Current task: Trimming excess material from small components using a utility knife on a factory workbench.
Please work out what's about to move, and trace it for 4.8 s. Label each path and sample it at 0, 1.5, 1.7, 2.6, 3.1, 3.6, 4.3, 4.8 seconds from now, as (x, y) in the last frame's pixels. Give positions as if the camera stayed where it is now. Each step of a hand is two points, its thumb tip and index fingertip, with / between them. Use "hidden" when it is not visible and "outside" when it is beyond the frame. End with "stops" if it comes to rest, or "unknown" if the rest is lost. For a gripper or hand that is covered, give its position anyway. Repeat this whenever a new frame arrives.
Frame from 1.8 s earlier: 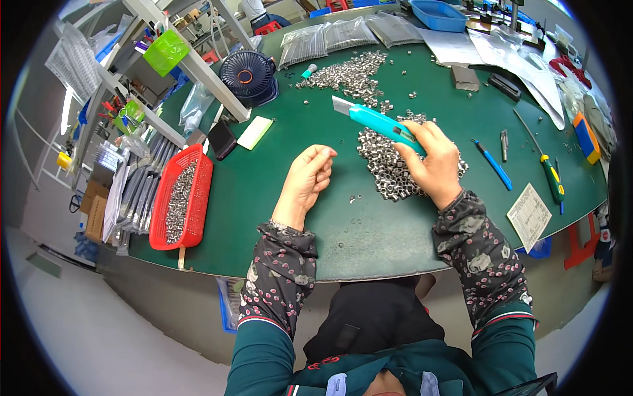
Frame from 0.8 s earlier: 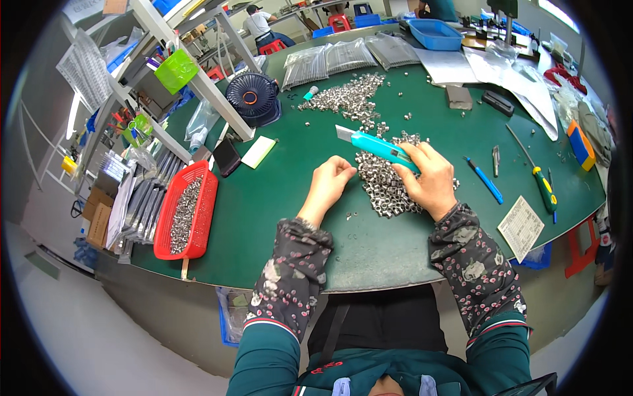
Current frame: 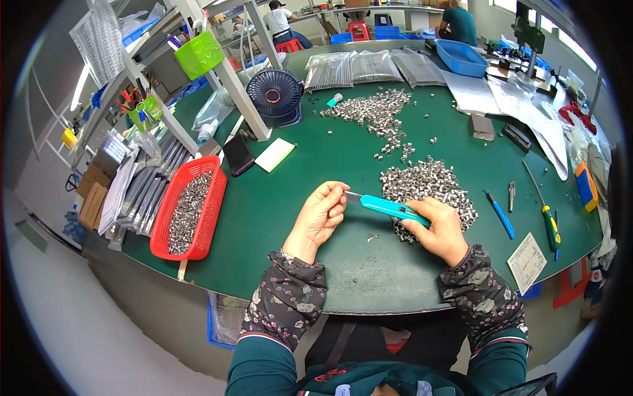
teal utility knife: (388, 207) (388, 212) (389, 200) (388, 207) (386, 211) (405, 182) (399, 194) (392, 202)
small metal component: hidden hidden hidden hidden hidden (379, 208) (344, 190) (345, 186)
left hand: (336, 186)/(344, 189) (341, 188)/(345, 198) (334, 185)/(341, 200) (329, 184)/(339, 187) (336, 188)/(344, 199) (376, 212)/(377, 206) (340, 192)/(341, 185) (337, 185)/(345, 181)
right hand: (406, 223)/(408, 208) (408, 226)/(411, 208) (411, 219)/(415, 200) (408, 223)/(411, 206) (408, 226)/(411, 207) (421, 205)/(428, 185) (416, 214)/(421, 196) (410, 220)/(414, 203)

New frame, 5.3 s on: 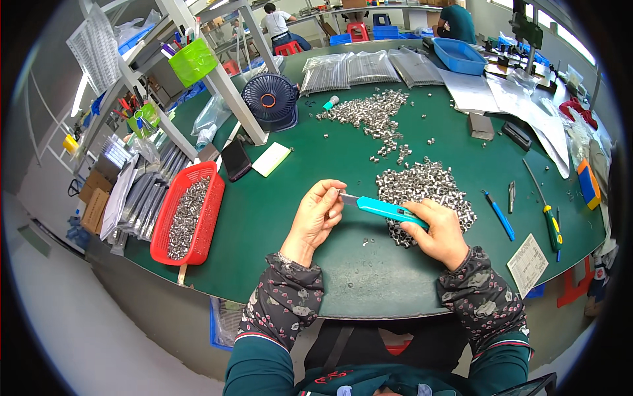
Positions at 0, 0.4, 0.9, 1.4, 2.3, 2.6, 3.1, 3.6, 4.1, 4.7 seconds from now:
small metal component: (341, 191) (341, 196) (341, 198) (341, 198) (340, 211) (344, 212) (334, 187) (341, 195) (325, 182) (334, 186)
left hand: (334, 189)/(342, 186) (335, 190)/(341, 194) (335, 189)/(341, 198) (334, 186)/(340, 201) (342, 193)/(337, 214) (345, 195)/(339, 215) (327, 186)/(334, 187) (334, 190)/(339, 191) (317, 181)/(326, 182) (325, 183)/(333, 183)
right hand: (404, 226)/(407, 208) (404, 227)/(407, 209) (405, 225)/(409, 208) (405, 227)/(409, 208) (409, 226)/(408, 205) (415, 220)/(411, 201) (407, 223)/(411, 206) (403, 227)/(407, 211) (415, 217)/(409, 198) (406, 228)/(406, 206)

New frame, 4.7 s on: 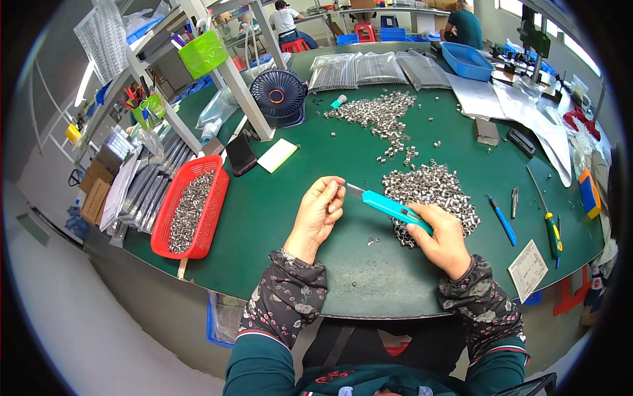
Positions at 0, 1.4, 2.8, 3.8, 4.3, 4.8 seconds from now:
teal utility knife: (389, 207) (387, 212) (389, 206) (390, 200) (384, 213) (405, 182)
left hand: (332, 181)/(339, 181) (338, 185)/(344, 187) (331, 183)/(341, 186) (332, 182)/(342, 190) (334, 183)/(344, 194) (351, 196)/(353, 198)
right hand: (411, 228)/(411, 207) (405, 231)/(406, 214) (409, 226)/(411, 206) (410, 225)/(414, 204) (407, 232)/(408, 213) (421, 210)/(427, 190)

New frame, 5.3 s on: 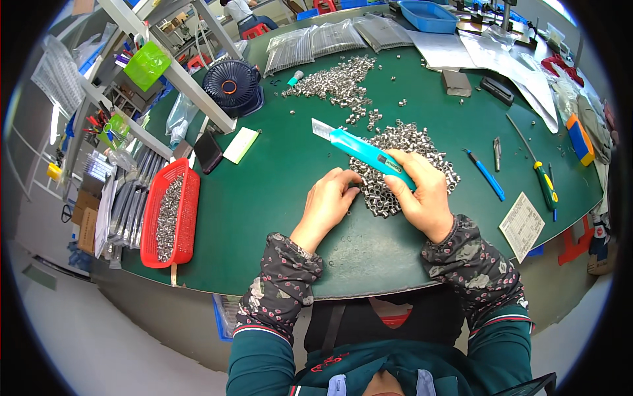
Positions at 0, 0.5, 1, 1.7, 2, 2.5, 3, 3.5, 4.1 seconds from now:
teal utility knife: (365, 151) (362, 154) (361, 160) (353, 178) (351, 180) (357, 171) (352, 180) (360, 164) (352, 181)
small metal component: hidden (351, 176) (319, 166) (304, 162) stops
left hand: (355, 191)/(357, 183) (347, 184)/(346, 174) (314, 165)/(315, 165) (299, 162)/(303, 158) (300, 165)/(307, 164) (295, 161)/(305, 152) (294, 160)/(305, 159) stops
right hand: (387, 177)/(389, 154) (386, 179)/(388, 156) (386, 184)/(387, 163) (378, 196)/(377, 177) (379, 197)/(377, 175) (382, 191)/(382, 169) (378, 197)/(376, 178) (384, 187)/(384, 165) (378, 198)/(375, 177)

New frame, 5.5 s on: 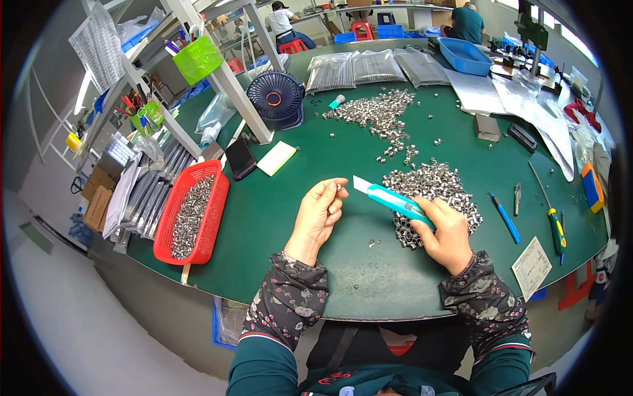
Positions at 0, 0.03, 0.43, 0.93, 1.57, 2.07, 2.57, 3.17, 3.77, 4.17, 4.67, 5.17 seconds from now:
teal utility knife: (395, 201) (395, 202) (388, 210) (387, 212) (386, 213) (385, 214) (385, 216) (396, 204) (393, 201) (389, 209) (414, 177) (405, 180)
small metal component: (338, 187) (338, 187) (341, 187) (343, 194) (343, 194) (342, 198) (343, 208) (341, 189) (338, 188) (315, 183) hidden hidden
left hand: (333, 182)/(341, 188) (333, 181)/(341, 186) (334, 185)/(340, 184) (337, 186)/(345, 193) (337, 184)/(344, 198) (337, 183)/(342, 200) (344, 192)/(338, 212) (332, 183)/(339, 193) (330, 184)/(336, 190) (306, 179)/(312, 185) (375, 213)/(376, 209) (381, 216)/(379, 212)
right hand: (416, 222)/(418, 201) (415, 222)/(417, 201) (410, 228)/(410, 209) (409, 230)/(407, 213) (410, 229)/(410, 210) (410, 231)/(410, 211) (414, 231)/(412, 208) (419, 224)/(419, 201) (416, 223)/(417, 201) (422, 221)/(414, 204) (432, 206)/(437, 183) (427, 208)/(432, 184)

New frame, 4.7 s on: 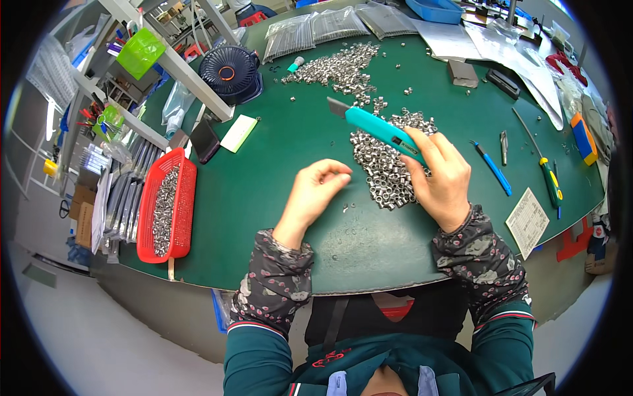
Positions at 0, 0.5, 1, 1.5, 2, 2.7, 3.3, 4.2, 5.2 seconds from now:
teal utility knife: (381, 130) (371, 135) (360, 164) (359, 169) (358, 170) (357, 174) (357, 178) (359, 167) (367, 149)
small metal component: hidden (358, 173) (305, 150) (309, 156) (310, 158) (310, 163) (312, 177) (305, 152) (301, 147)
left hand: (346, 174)/(347, 170) (354, 177)/(352, 173) (298, 151)/(304, 149) (302, 152)/(309, 153) (301, 150)/(309, 157) (304, 150)/(308, 166) (313, 164)/(304, 179) (296, 153)/(302, 148) (294, 149)/(303, 149)
right hand: (406, 160)/(408, 134) (402, 163)/(403, 136) (386, 183)/(385, 165) (385, 187)/(383, 172) (386, 185)/(385, 167) (387, 188)/(385, 169) (394, 189)/(388, 163) (388, 186)/(386, 165) (396, 176)/(395, 152)

